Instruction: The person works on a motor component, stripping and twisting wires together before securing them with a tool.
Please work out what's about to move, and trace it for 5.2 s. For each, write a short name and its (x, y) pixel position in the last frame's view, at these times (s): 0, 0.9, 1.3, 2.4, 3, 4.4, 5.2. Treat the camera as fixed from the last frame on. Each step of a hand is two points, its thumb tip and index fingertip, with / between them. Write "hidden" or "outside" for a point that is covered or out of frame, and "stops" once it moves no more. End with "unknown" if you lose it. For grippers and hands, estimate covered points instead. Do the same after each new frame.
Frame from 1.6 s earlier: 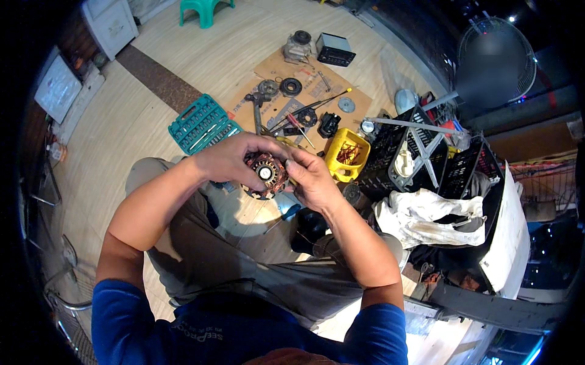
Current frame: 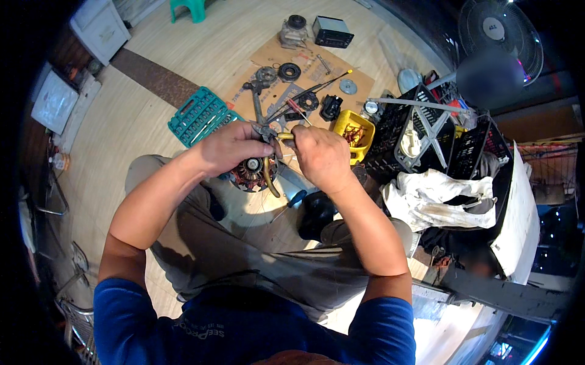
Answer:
copper-wound motor rotor: (253, 171) (247, 177) (243, 182) (250, 167) stops
yellow-handled cutting pliers: (271, 148) (271, 156) (272, 165) (273, 150) (275, 149) (301, 126) (302, 133)
left hand: (269, 152)/(278, 153) (266, 161)/(271, 161) (262, 174)/(265, 170) (271, 155)/(265, 151) (271, 156)/(258, 150) (274, 147)/(265, 151) (271, 144)/(268, 146)
right hand: (293, 144)/(298, 136) (282, 156)/(294, 155) (291, 156)/(294, 180) (290, 142)/(287, 161) (289, 140)/(289, 161) (287, 148)/(285, 130) (295, 151)/(287, 136)

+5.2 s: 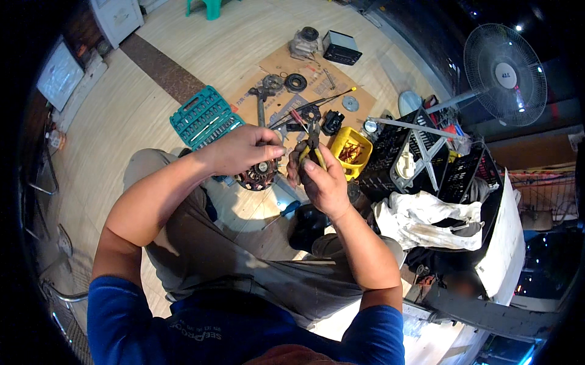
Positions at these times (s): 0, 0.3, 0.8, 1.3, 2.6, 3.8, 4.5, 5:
copper-wound motor rotor: (259, 172) (260, 177) (265, 175) (262, 179) (263, 185) (264, 178) (267, 174) (263, 165)
yellow-handled cutting pliers: (313, 148) (288, 157) (286, 158) (287, 152) (290, 157) (291, 151) (301, 154) (323, 155)
left hand: (281, 154)/(276, 156) (280, 162)/(280, 160) (285, 161)/(279, 163) (279, 160)/(279, 163) (284, 167)/(282, 172) (282, 157)/(279, 156) (287, 153)/(281, 154) (283, 144)/(275, 147)
right hand: (305, 164)/(297, 149) (292, 170)/(307, 131) (287, 172)/(308, 128) (312, 156)/(315, 144) (299, 160)/(303, 153) (300, 154)/(296, 143) (290, 159)/(290, 142) (311, 154)/(309, 147)

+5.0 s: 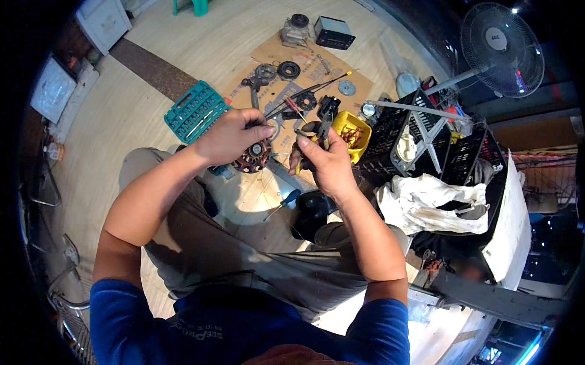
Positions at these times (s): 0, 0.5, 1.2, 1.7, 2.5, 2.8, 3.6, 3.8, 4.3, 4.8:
copper-wound motor rotor: (253, 154) (252, 162) (256, 168) (259, 173) (274, 176) (280, 178) (284, 175) (282, 175) (276, 175) (268, 177)
yellow-handled cutting pliers: (315, 140) (309, 135) (303, 125) (299, 120) (305, 123) (308, 126) (312, 120) (311, 120) (304, 118) (299, 117)
left hand: (273, 131)/(266, 135) (274, 142)/(270, 144) (275, 134)/(274, 151) (277, 138)/(280, 152) (290, 145)/(288, 154) (295, 145)/(296, 151) (299, 143)/(297, 153) (298, 143)/(297, 152) (290, 137)/(292, 155) (280, 130)/(278, 149)
right hand: (302, 139)/(300, 133) (310, 132)/(294, 130) (302, 138)/(304, 127) (320, 115)/(306, 122) (303, 118)/(306, 109) (304, 117)/(307, 109) (307, 115)/(309, 114) (308, 114)/(309, 112) (302, 117)/(304, 114) (303, 120)/(304, 106)

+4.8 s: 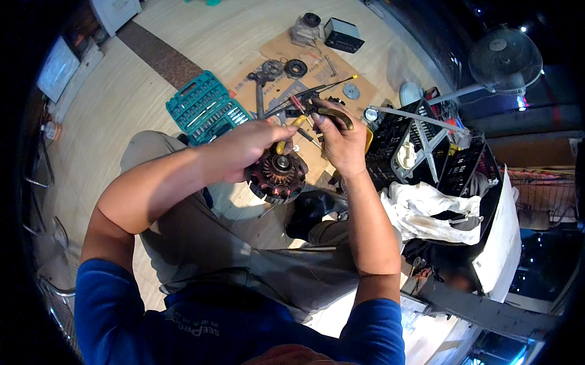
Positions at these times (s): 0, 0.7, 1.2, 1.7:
left hand: (294, 127)/(290, 145) (291, 118)/(285, 143) (293, 120)/(289, 146) (291, 134)/(277, 146)
right hand: (315, 119)/(317, 105) (313, 120)/(315, 108) (310, 121)/(311, 110) (332, 107)/(316, 99)

